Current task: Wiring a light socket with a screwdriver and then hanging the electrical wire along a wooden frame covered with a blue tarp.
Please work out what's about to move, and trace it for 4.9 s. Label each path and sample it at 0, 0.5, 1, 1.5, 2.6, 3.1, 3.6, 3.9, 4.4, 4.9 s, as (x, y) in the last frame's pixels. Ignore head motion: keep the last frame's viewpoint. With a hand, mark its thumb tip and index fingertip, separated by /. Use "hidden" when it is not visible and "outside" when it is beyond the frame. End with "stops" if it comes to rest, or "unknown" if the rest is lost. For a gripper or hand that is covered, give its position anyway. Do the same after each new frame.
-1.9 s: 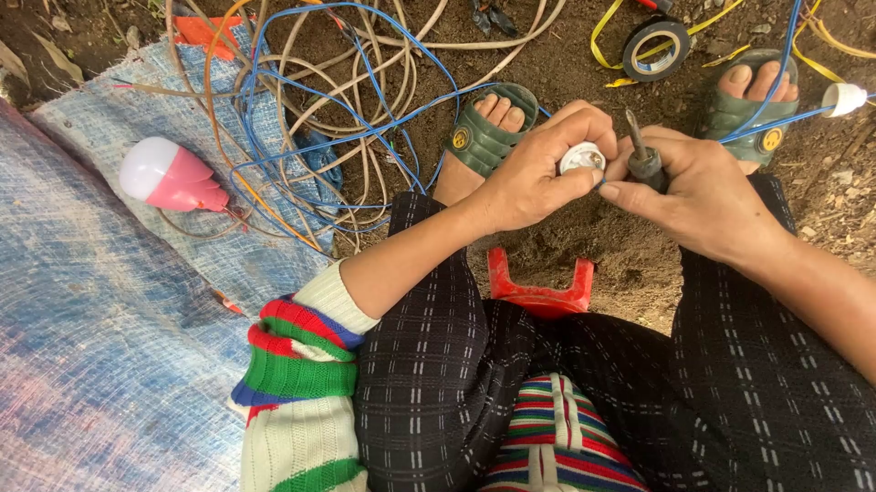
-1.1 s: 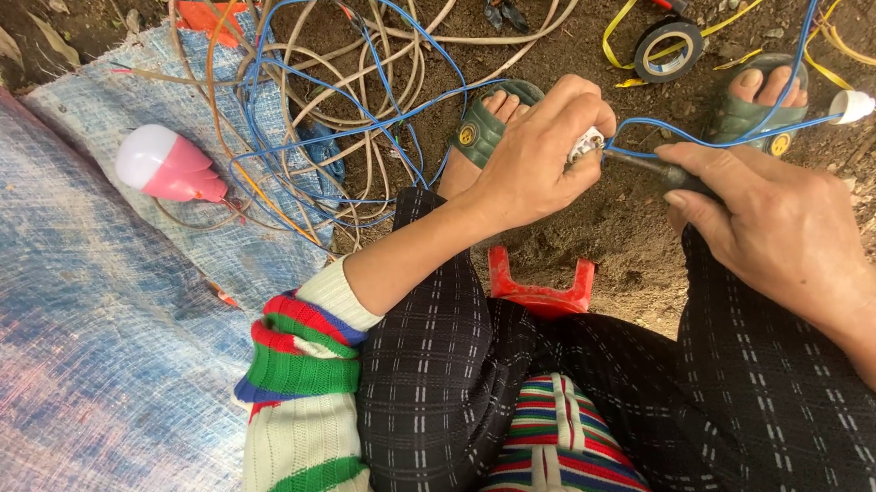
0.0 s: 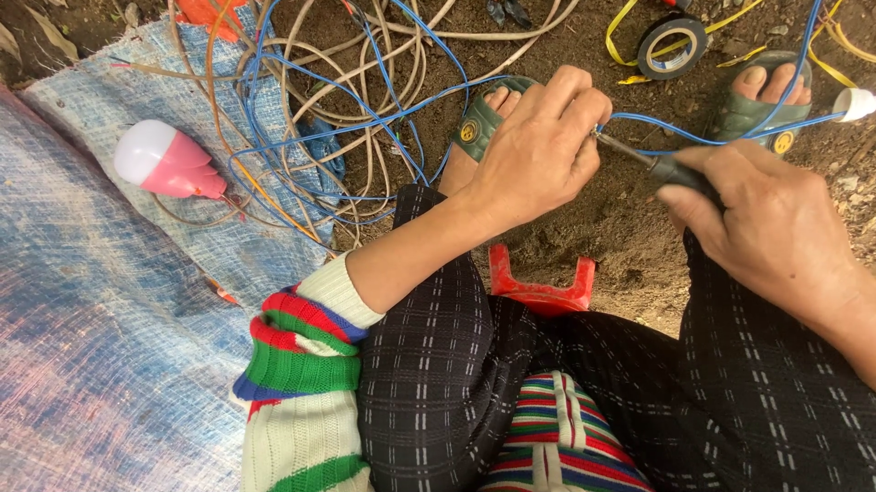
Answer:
right hand: (663, 195)/(684, 156) (662, 203)/(687, 153) (673, 199)/(696, 160) (670, 196)/(692, 160) (673, 175)/(693, 147) (670, 185)/(701, 146) (667, 179)/(696, 144) (680, 175)/(701, 153) stops

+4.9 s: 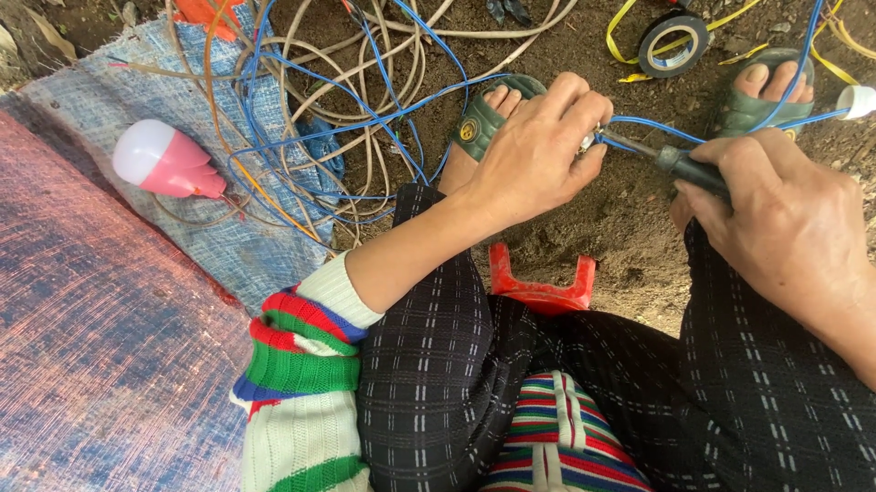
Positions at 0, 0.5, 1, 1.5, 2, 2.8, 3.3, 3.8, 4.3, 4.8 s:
left hand: (600, 147)/(597, 123) (598, 144)/(597, 123) (600, 147)/(597, 125) (599, 147)/(598, 125) (600, 149)/(597, 126) (601, 149)/(598, 128) (575, 157)/(603, 123) (568, 161)/(599, 133) (575, 160)/(600, 129) (570, 146)/(599, 132)
right hand: (681, 176)/(708, 154) (676, 180)/(699, 145) (676, 179)/(702, 153) (685, 183)/(703, 153) (679, 184)/(700, 145) (672, 180)/(692, 152) (674, 172)/(687, 149) (669, 181)/(685, 156) (665, 167)/(684, 131) (657, 198)/(653, 153)

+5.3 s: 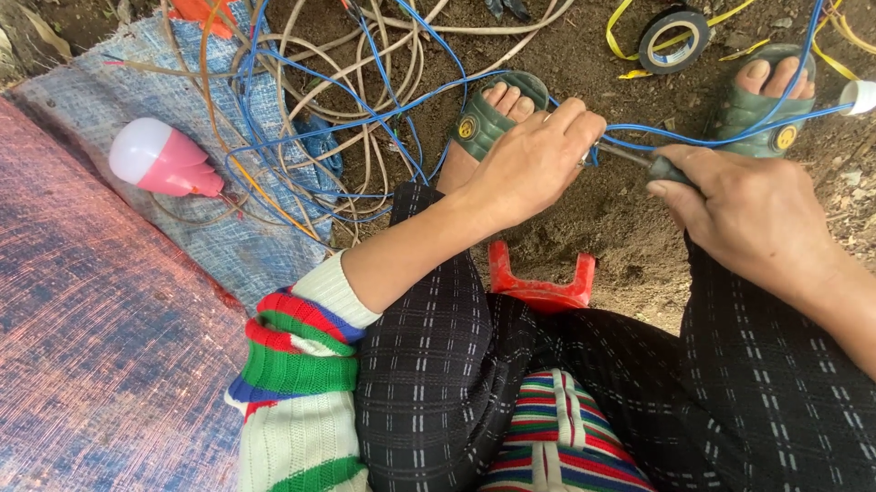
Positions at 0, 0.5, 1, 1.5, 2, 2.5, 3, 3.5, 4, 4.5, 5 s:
white light socket body: (584, 156) (585, 152) (550, 123) (551, 125) (590, 135) (596, 141) (592, 151) (589, 165) (589, 171) (587, 176) (585, 178)
dark-handled screwdriver: (660, 168) (649, 154) (649, 171) (647, 176) (674, 162) (701, 163) (684, 159) (678, 168) (669, 171) (662, 172) (645, 172)
blue electrical wire: (677, 137) (678, 135) (677, 138) (678, 141) (682, 110) (685, 113) (670, 119) (675, 126) (675, 129) stops
left hand: (569, 148)/(593, 133) (569, 141)/(592, 129) (575, 149)/(581, 144) (570, 153)/(578, 148) (603, 159)/(619, 124) (607, 165)/(631, 126) (582, 171)/(619, 133) (567, 169)/(601, 147) (566, 157)/(593, 151) (567, 157)/(585, 158) (546, 164)/(580, 161)
right hand: (655, 188)/(662, 149) (651, 170)/(660, 135) (647, 186)/(642, 146) (644, 186)/(627, 168) (674, 169)/(647, 156) (664, 187)/(669, 145) (667, 172)/(683, 121) (658, 182)/(673, 135) (653, 184)/(665, 146) (649, 185)/(662, 152) (638, 183)/(657, 157)

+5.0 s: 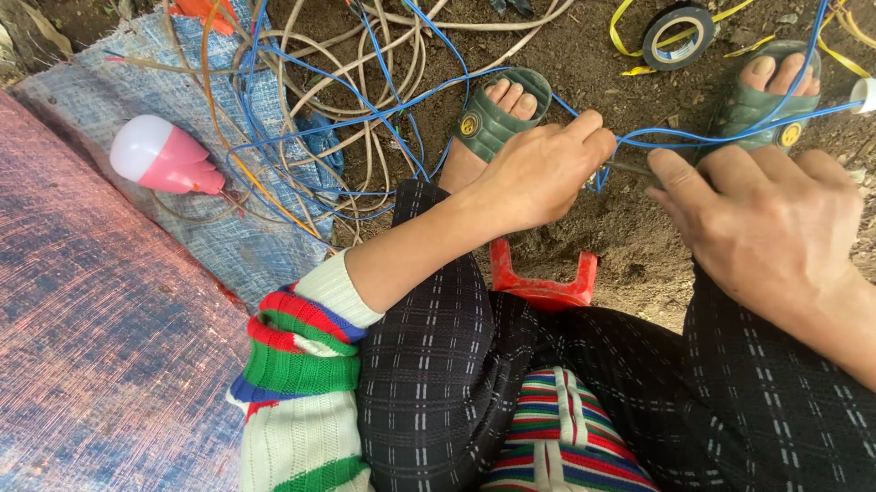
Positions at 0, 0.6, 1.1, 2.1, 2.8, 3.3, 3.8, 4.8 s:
white light socket body: (591, 179) (587, 188) (593, 179) (598, 175) (595, 169) (591, 175) (591, 170) (591, 160)
dark-handled screwdriver: (652, 174) (655, 182) (676, 180) (688, 175) (680, 175) (670, 178) stops
left hand: (552, 165)/(586, 162) (555, 191)/(596, 182) (557, 176)/(598, 169) (566, 177)/(603, 161) (573, 184)/(599, 152) (555, 166)/(591, 150) (576, 151)/(581, 153) (563, 166)/(594, 140)
right hand: (645, 184)/(664, 159) (652, 186)/(661, 164) (663, 193)/(675, 158) (673, 194)/(690, 150) (665, 188)/(680, 150) (656, 188)/(669, 155) (656, 196)/(655, 163) (649, 191)/(662, 153)

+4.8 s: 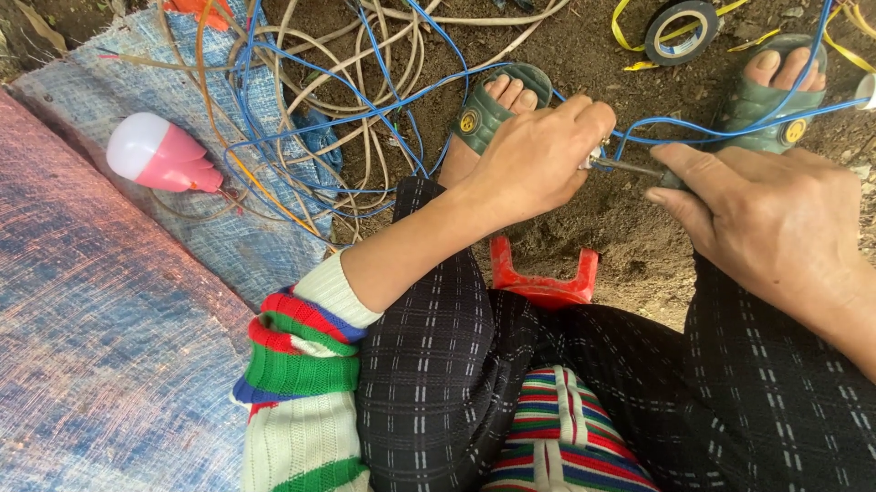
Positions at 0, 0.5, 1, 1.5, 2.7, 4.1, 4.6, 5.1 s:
white light socket body: (591, 157) (589, 164) hidden hidden (562, 121) hidden (472, 118) (587, 87)
white socket cap: (866, 92) (866, 92) (866, 92) (866, 92) (866, 93) outside (694, 249) (696, 220)
dark-handled screwdriver: (668, 178) (657, 180) (656, 182) (652, 182) (869, 48) hidden hidden hidden
blue electrical wire: (682, 126) (683, 128) (683, 129) (684, 131) (707, 141) (684, 166) outside (685, 121)
left hand: (563, 163)/(594, 136) (555, 168)/(589, 147) (556, 144)/(581, 138) (570, 133)/(576, 138) (590, 143)/(577, 103) (554, 174)/(555, 150) (724, 306)/(809, 189) (626, 147)/(640, 148)
right hand: (650, 189)/(664, 150) (646, 189)/(661, 161) (641, 195)/(655, 155) (637, 200)/(635, 163) outside/(872, 82) outside (764, 264)/(728, 229) (786, 158)/(777, 61)

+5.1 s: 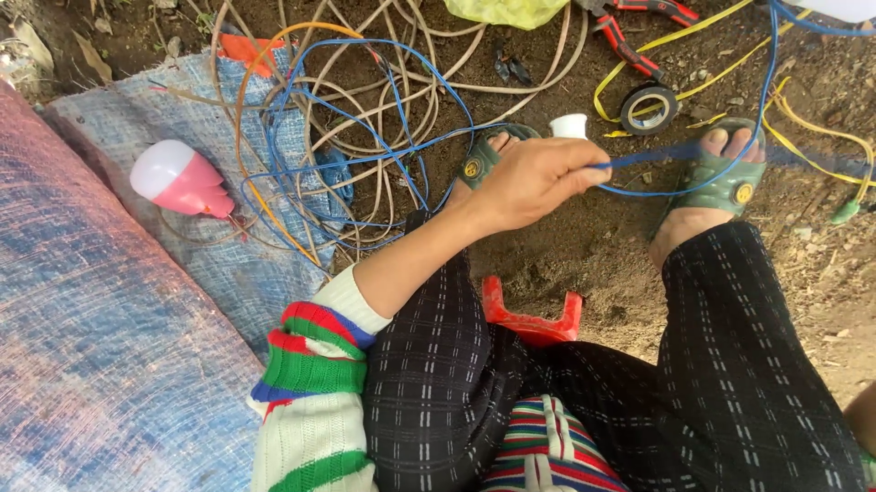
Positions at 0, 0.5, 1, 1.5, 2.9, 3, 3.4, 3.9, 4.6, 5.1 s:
white light socket body: (568, 128) (609, 246) (613, 210) (610, 217) (613, 206) (616, 211) (616, 217) (617, 212) (630, 204) (622, 225)
white socket cap: (652, 222) (653, 206) (654, 191) (653, 202) (659, 197) (661, 202) (664, 206) (664, 203) (680, 197) (671, 217)
blue electrical wire: (643, 157) (621, 141) (717, 131) (734, 140) (742, 149) (746, 149) (773, 167) (773, 160) (791, 164) (781, 171)
left hand: (599, 175)/(610, 178) (610, 142)/(633, 118) (627, 223)/(637, 173) (621, 217)/(648, 204) (624, 206)/(649, 183) (625, 205)/(654, 189) (621, 189)/(653, 177) (625, 191)/(655, 174) (643, 251)/(652, 180) (635, 212)/(636, 239)
right hand: (719, 186)/(707, 116) (613, 207)/(588, 212) (663, 196)/(647, 167) (666, 230)/(674, 190) (650, 234)/(649, 180) (655, 237)/(650, 187) (661, 233)/(657, 197) (656, 238)/(657, 192) (671, 235)/(675, 189) (667, 252)/(669, 212)

